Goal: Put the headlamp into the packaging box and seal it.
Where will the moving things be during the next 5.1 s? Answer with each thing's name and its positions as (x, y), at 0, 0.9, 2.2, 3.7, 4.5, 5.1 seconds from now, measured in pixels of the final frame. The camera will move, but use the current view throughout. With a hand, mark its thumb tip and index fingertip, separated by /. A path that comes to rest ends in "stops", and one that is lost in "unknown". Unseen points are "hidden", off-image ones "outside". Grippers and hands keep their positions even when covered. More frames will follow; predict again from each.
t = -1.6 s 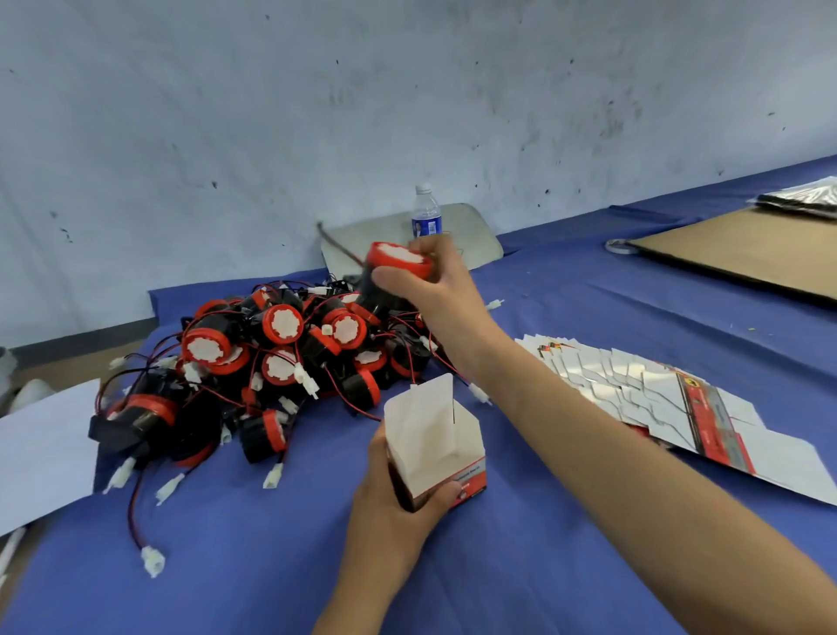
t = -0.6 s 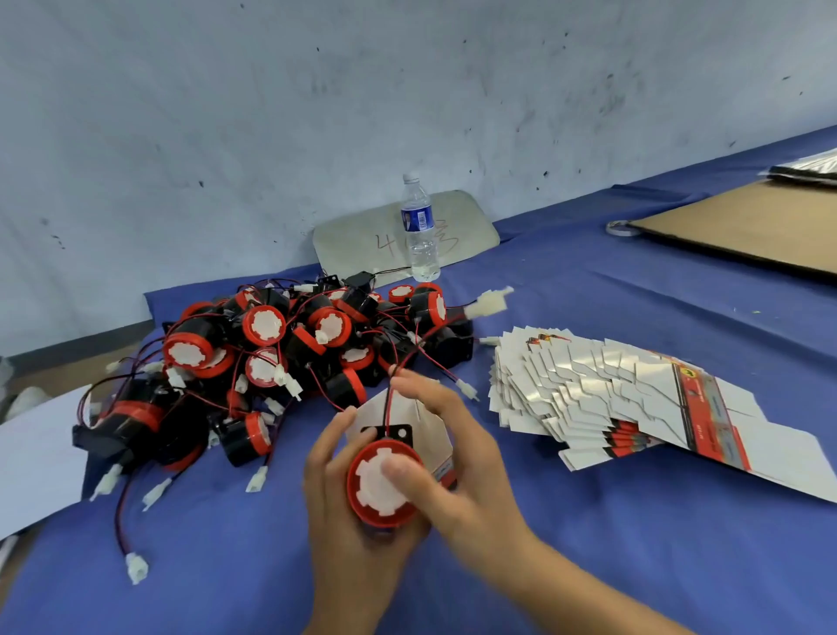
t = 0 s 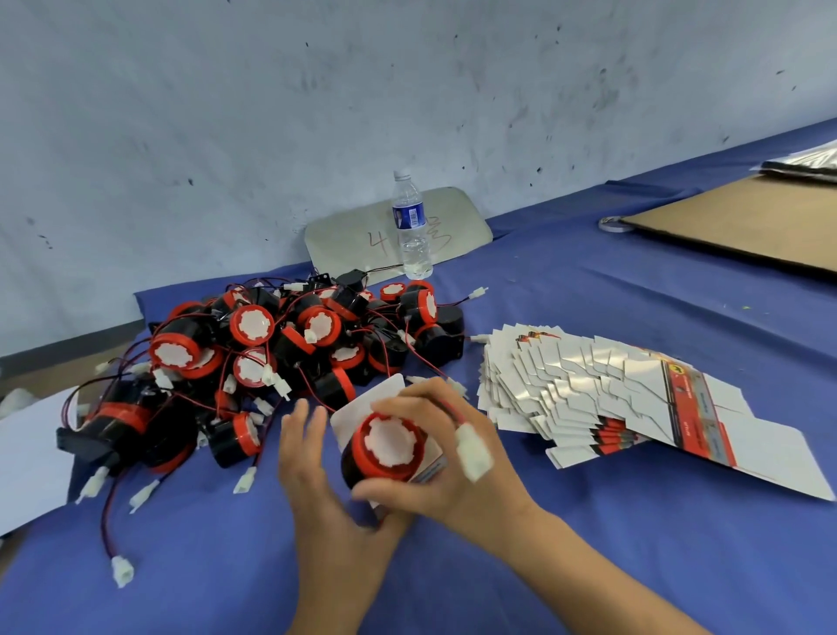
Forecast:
red and white packaging box: (373, 422) (375, 437) (383, 448) (391, 448) (402, 452) (403, 453)
left hand: (416, 476)/(327, 403) (404, 498)/(400, 455) (398, 475)/(387, 457) (399, 479)/(402, 467) (409, 485)/(407, 461) (407, 484)/(406, 459)
right hand: (352, 486)/(364, 406) (402, 453)/(373, 441) (391, 430)/(397, 437) (442, 442)/(398, 423) (442, 452)/(412, 436) (409, 429)/(405, 421)

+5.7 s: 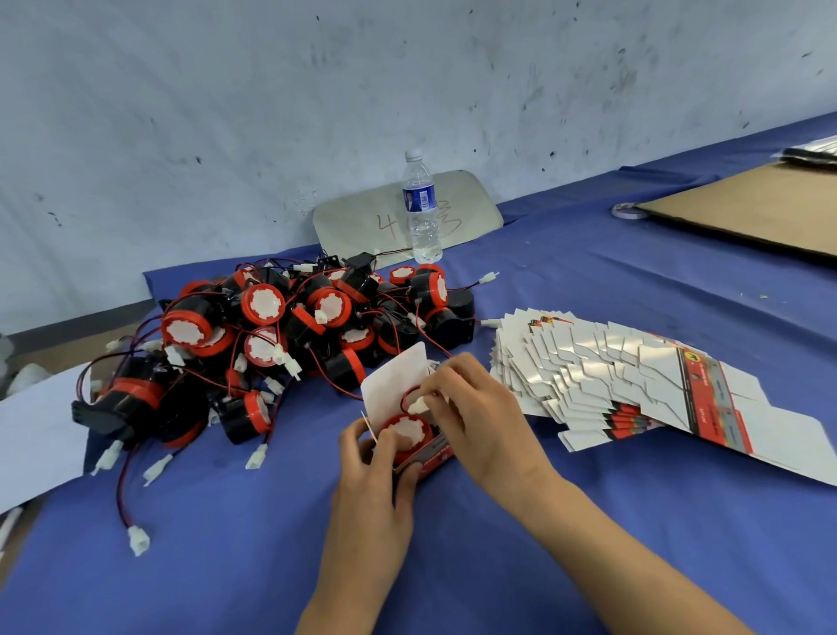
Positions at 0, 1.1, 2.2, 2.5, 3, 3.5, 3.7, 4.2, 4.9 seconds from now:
red and white packaging box: (408, 432) (412, 431) (412, 428) (416, 427) (401, 419) (401, 413) (400, 416) (407, 435) (416, 454)
left hand: (418, 463)/(415, 439) (424, 464)/(425, 431) (418, 462)/(418, 411) (408, 479)/(412, 433) (388, 472)/(402, 420) (436, 473)/(410, 395) (439, 474)/(418, 401) (440, 462)/(429, 444) (414, 435)/(417, 449)
right hand: (427, 388)/(424, 392) (443, 403)/(433, 398) (426, 402)/(424, 422) (428, 399)/(424, 405) (409, 420)/(403, 427) (415, 403)/(404, 420) (403, 408)/(406, 424) (420, 406)/(415, 327) (406, 407)/(392, 388)

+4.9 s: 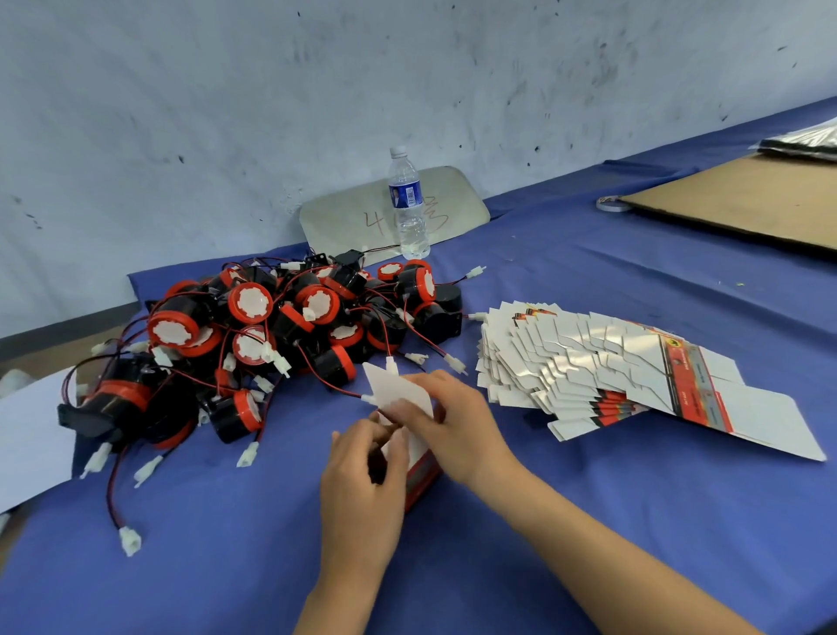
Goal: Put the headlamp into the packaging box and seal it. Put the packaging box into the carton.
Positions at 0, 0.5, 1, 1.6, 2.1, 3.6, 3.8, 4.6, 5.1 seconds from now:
red and white packaging box: (405, 445) (390, 457) (382, 450) (385, 445) (391, 435) (397, 429) (406, 427) (432, 449) outside
left hand: (403, 427)/(406, 440) (393, 438)/(365, 394) (399, 467)/(356, 393) (424, 465)/(323, 388) (368, 440)/(376, 409) (375, 444)/(380, 440) (392, 451)/(385, 401) (446, 492)/(408, 428) (366, 425)/(393, 425)
right hand: (395, 400)/(381, 382) (380, 411)/(357, 391) (376, 431)/(350, 412) (385, 445)/(361, 420) (392, 435)/(375, 421) (408, 458)/(376, 412) (415, 426)/(406, 388) (433, 417)/(440, 415) outside

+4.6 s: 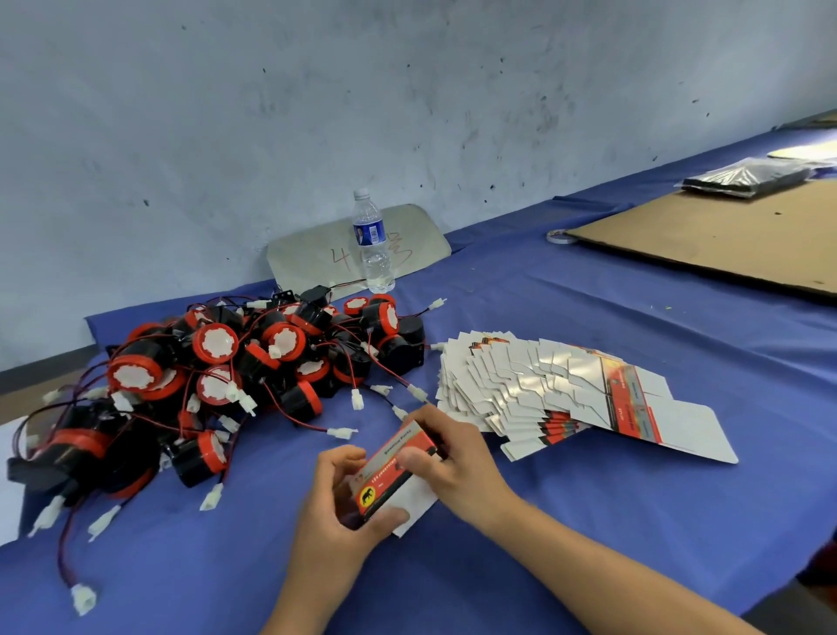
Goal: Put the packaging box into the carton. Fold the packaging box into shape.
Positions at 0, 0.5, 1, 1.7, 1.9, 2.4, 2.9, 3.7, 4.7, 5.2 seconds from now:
red and white packaging box: (392, 477) (821, 394) hidden hidden hidden hidden hidden hidden hidden hidden
red and white packaging box: (632, 402) (632, 402) (614, 396) (571, 340) (354, 421) (351, 468) (384, 464) (402, 479) (411, 493) (411, 527)
left hand: (406, 517)/(370, 458) (331, 458)/(357, 456) (337, 459)/(361, 454) (348, 459)/(344, 418) (327, 454)/(296, 406) (395, 519)/(384, 547) (391, 493)/(337, 424) (400, 493)/(348, 417) (391, 487)/(385, 453) (362, 470)/(359, 424)
right hand: (391, 445)/(400, 443) (804, 403)/outside (623, 439)/(619, 386) (637, 357)/(622, 324) (409, 410)/(390, 374) (348, 485)/(347, 404) (409, 410)/(387, 392) (421, 431)/(414, 390) (423, 435)/(387, 406) (398, 469)/(396, 453)

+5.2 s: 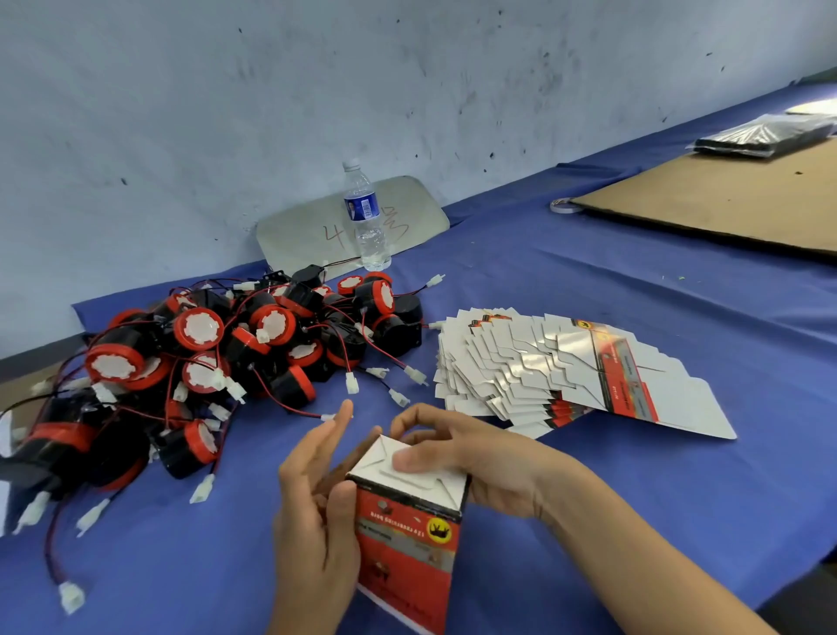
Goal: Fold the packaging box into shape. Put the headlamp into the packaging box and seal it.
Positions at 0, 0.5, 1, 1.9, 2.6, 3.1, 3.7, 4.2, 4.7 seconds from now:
red and white packaging box: (405, 524) (401, 473) (393, 471) (366, 447) (355, 468) (361, 449) (320, 417) (344, 462) (346, 464)
red and black headlamp: (293, 386) (293, 386) (293, 386) (293, 386) (291, 384) (343, 212) (323, 450) stops
left hand: (349, 465)/(347, 414) (445, 534)/(333, 399) (442, 538)/(334, 396) (360, 442)/(323, 398) (359, 484)/(335, 428) (377, 481)/(330, 426) (349, 463)/(313, 407) (340, 461)/(298, 398) (347, 448)/(322, 419)
right hand: (391, 462)/(389, 444) (388, 446)/(373, 373) (415, 462)/(363, 370) (359, 499)/(292, 437) (313, 404)/(289, 362) (350, 204)/(331, 200) (312, 480)/(336, 422) (369, 405)/(354, 401) (373, 405)/(372, 410)

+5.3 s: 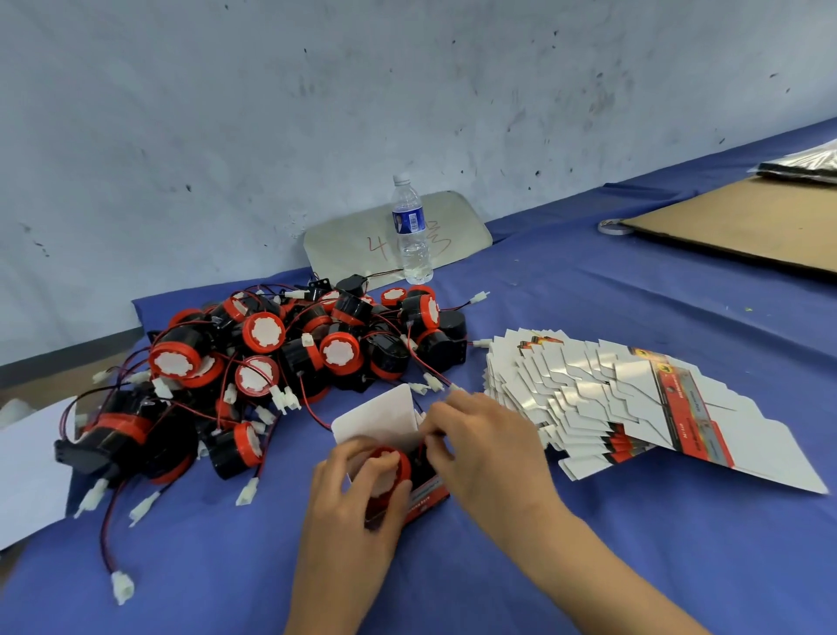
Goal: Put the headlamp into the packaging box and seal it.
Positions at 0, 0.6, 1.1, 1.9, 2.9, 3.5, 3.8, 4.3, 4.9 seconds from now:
red and white packaging box: (399, 465) (367, 455) (358, 457) (382, 457) (386, 460) (386, 454) (388, 450) (386, 455) (390, 444)
red and black headlamp: (386, 473) (354, 476) (348, 475) (383, 470) (386, 470) (386, 468) (384, 467) (386, 471) hidden
left hand: (407, 488)/(401, 465) (392, 490)/(381, 474) (389, 490)/(375, 474) (413, 488)/(413, 463) (410, 496)/(409, 465) (417, 493)/(413, 466) (416, 496)/(413, 472) (416, 481)/(374, 415) (405, 486)/(417, 433)
right hand: (427, 455)/(434, 452) (432, 423)/(417, 417) (397, 429)/(384, 413) (393, 440)/(415, 437) (409, 420)/(418, 430) (422, 458)/(415, 450) (410, 467)/(418, 472) (407, 444)/(414, 469) (419, 438)/(410, 430)

